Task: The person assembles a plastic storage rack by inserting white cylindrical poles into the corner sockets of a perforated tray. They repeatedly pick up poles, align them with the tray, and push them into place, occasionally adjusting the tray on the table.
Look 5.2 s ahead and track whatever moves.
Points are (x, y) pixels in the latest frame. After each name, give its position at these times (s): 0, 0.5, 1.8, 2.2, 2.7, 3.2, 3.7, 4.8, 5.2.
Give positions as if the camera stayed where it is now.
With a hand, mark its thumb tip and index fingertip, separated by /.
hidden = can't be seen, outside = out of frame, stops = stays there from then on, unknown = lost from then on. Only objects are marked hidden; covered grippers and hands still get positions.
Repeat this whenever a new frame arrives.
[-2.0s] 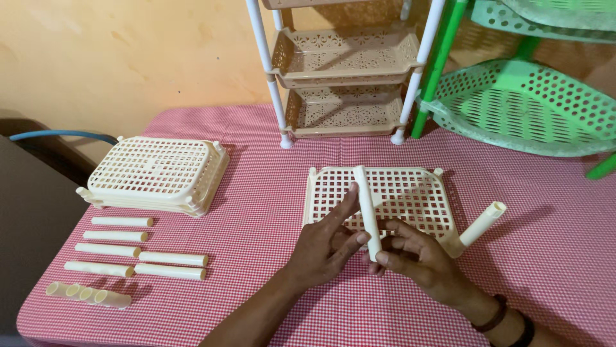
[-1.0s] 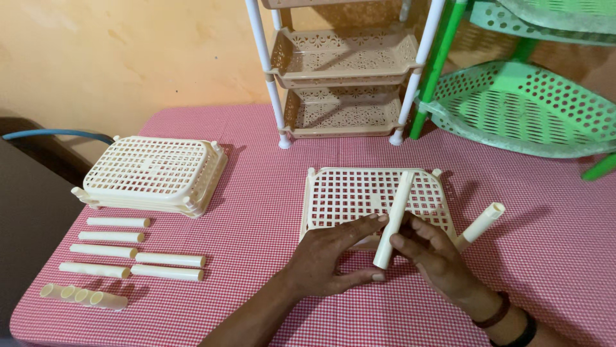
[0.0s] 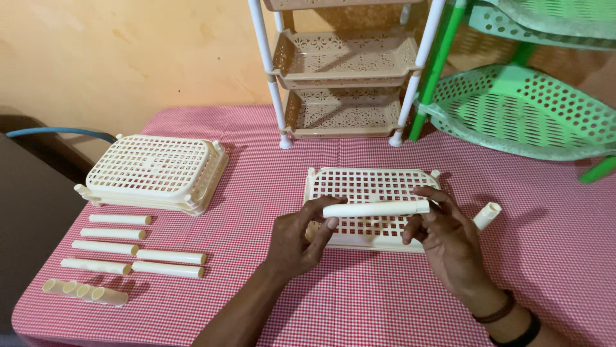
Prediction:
white plastic pole: (375, 208) (373, 207) (354, 217) (384, 210) (401, 231) (382, 229) (320, 250) (173, 237) (175, 240)
left hand: (334, 216)/(340, 200) (331, 214)/(333, 190) (351, 230)/(320, 176) (371, 253)/(369, 207) (365, 246)/(369, 229) (359, 239)/(355, 218) (285, 256)/(279, 230) (144, 235)/(146, 233) (155, 239)/(154, 241)
right hand: (429, 213)/(415, 192) (431, 214)/(417, 197) (383, 261)/(381, 248) (376, 268)/(380, 252) (408, 239)/(425, 212) (413, 254)/(417, 235) (343, 274)/(338, 251) (190, 244)/(187, 232) (190, 246)/(187, 238)

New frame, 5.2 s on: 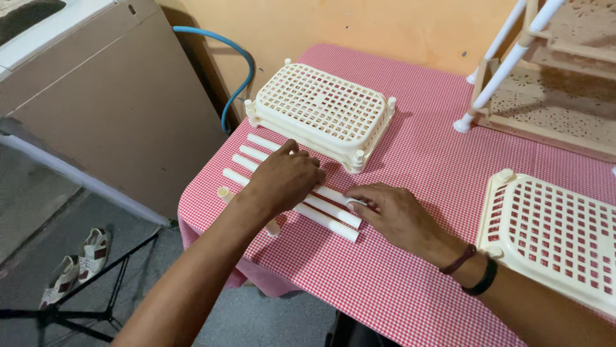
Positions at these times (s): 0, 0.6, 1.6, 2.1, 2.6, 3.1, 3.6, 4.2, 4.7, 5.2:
left hand: (315, 187)/(311, 189) (314, 189)/(316, 188) (318, 191)/(329, 185) (316, 193)/(314, 194) (315, 193)/(320, 193) (320, 197)/(329, 190) (317, 197)/(327, 189) (350, 177)/(341, 132) (485, 243)/(474, 177) outside
right hand: (354, 211)/(347, 199) (352, 210)/(348, 200) (367, 211)/(359, 196) (363, 210)/(355, 199) (364, 209)/(355, 199) (361, 212)/(356, 201) (362, 209)/(357, 201) (370, 205)/(383, 158) (492, 243)/(534, 187) outside

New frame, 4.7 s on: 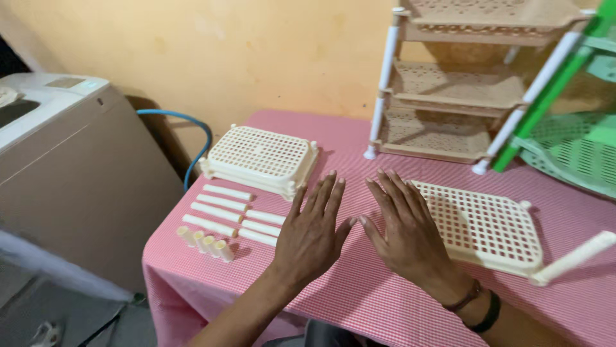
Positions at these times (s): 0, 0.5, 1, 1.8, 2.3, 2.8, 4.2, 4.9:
white plastic pole: (576, 257) (586, 258) (593, 258) (567, 257) (585, 255) (594, 258) (485, 209) (482, 209)
left hand: (353, 220)/(338, 180) (510, 269)/(508, 220) (548, 299)/(545, 253) (545, 289)/(541, 251) (543, 292)/(540, 253) (557, 294)/(547, 244) (434, 211)/(437, 198) (432, 211)/(426, 198)
right hand: (361, 221)/(372, 180) (533, 263)/(570, 222) (570, 277)/(570, 250) (548, 274)/(548, 266) (567, 266)/(563, 255) (570, 270)/(566, 257) (527, 234)/(524, 218) (523, 238)/(527, 217)

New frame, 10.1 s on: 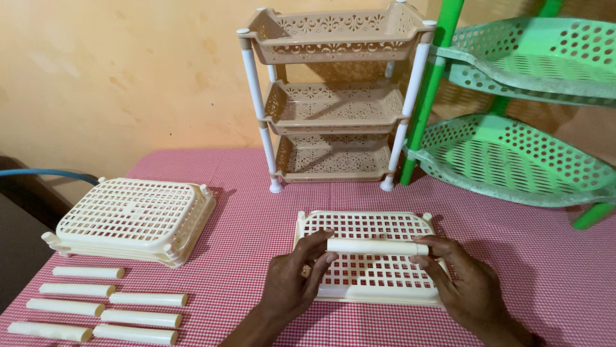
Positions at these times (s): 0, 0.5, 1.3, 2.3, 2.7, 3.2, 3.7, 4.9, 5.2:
white plastic pole: (377, 247) (363, 252) (366, 271) (374, 255) (377, 252) (377, 255) (382, 263) (379, 259) (378, 256)
left hand: (331, 255)/(329, 237) (330, 256)/(319, 222) (372, 284)/(349, 228) (377, 300)/(372, 240) (380, 304)/(377, 247) (378, 302)/(380, 253) (373, 298)/(380, 258) (378, 295)/(369, 247) (382, 306)/(370, 242)
right hand: (419, 264)/(419, 246) (403, 279)/(408, 264) (374, 329)/(380, 269) (385, 314)/(385, 260) (384, 313)/(385, 267) (384, 314)/(383, 260) (398, 292)/(392, 266) (391, 294)/(391, 245) (391, 292)/(385, 244)

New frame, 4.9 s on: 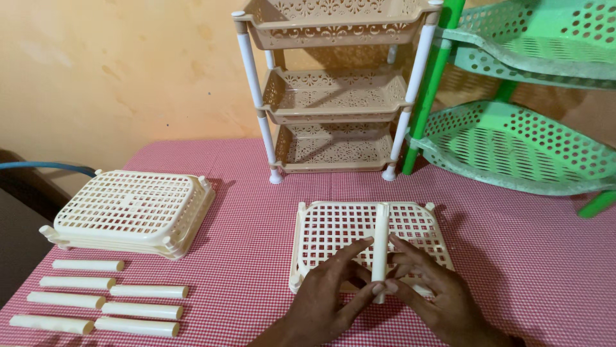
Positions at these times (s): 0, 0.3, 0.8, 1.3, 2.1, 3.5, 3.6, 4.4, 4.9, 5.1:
white plastic pole: (380, 252) (379, 249) (380, 252) (382, 254) (386, 245) (375, 237) (377, 237) (378, 239) (371, 239) (366, 240)
left hand: (379, 289)/(370, 239) (383, 300)/(371, 234) (389, 315)/(370, 233) (389, 320)/(369, 233) (375, 296)/(375, 258) (331, 243)/(326, 226) (330, 244)/(326, 228) (334, 246)/(330, 229) (330, 244)/(324, 226) (329, 245)/(320, 222)
right hand: (392, 287)/(392, 237) (392, 285)/(386, 236) (394, 284)/(388, 238) (393, 289)/(388, 241) (398, 271)/(404, 224) (416, 255)/(416, 234) (419, 253)/(419, 232) (423, 252)/(421, 234) (414, 255)/(412, 239) (408, 259)/(404, 242)

